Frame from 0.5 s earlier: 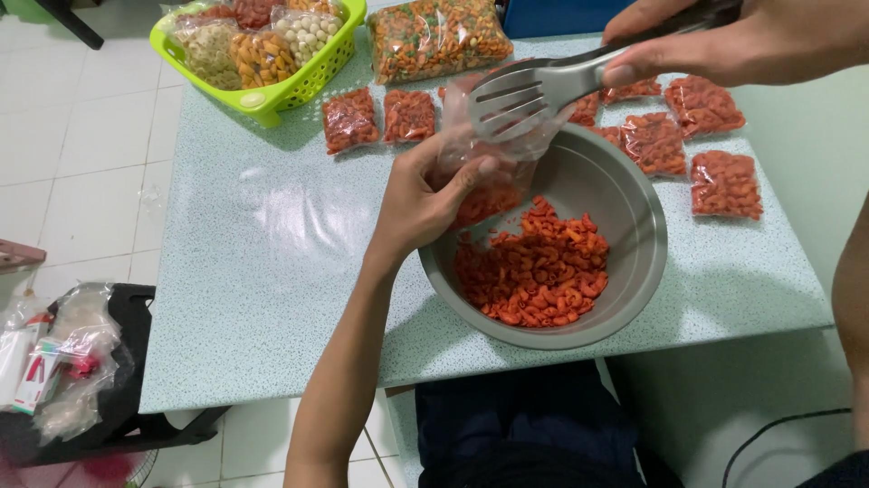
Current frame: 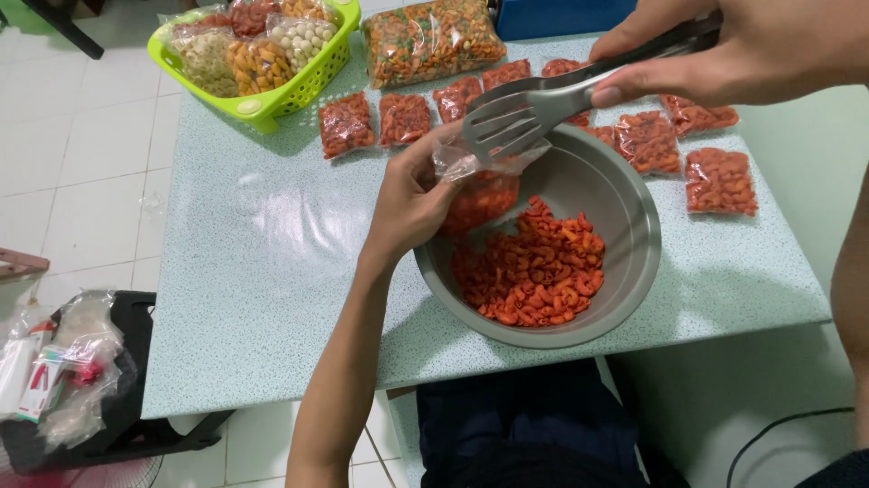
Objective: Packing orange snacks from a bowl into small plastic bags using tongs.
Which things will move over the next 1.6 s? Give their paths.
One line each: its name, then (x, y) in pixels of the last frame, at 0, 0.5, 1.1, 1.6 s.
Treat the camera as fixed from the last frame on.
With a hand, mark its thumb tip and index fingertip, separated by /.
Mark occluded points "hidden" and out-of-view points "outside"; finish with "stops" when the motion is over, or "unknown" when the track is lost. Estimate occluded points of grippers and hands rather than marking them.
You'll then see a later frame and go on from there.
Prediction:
metal slotted tongs: (597, 81) (684, 63) (670, 134) (610, 173)
small clear plastic bag of orange snacks: (482, 180) (478, 173) (472, 170) (463, 183)
left hand: (477, 164)/(479, 120) (487, 165)/(488, 108) (468, 156)/(470, 111) (460, 169)/(480, 144)
right hand: (611, 106)/(603, 63) (670, 72)/(666, 57) (650, 162)/(658, 110) (565, 213)/(568, 172)

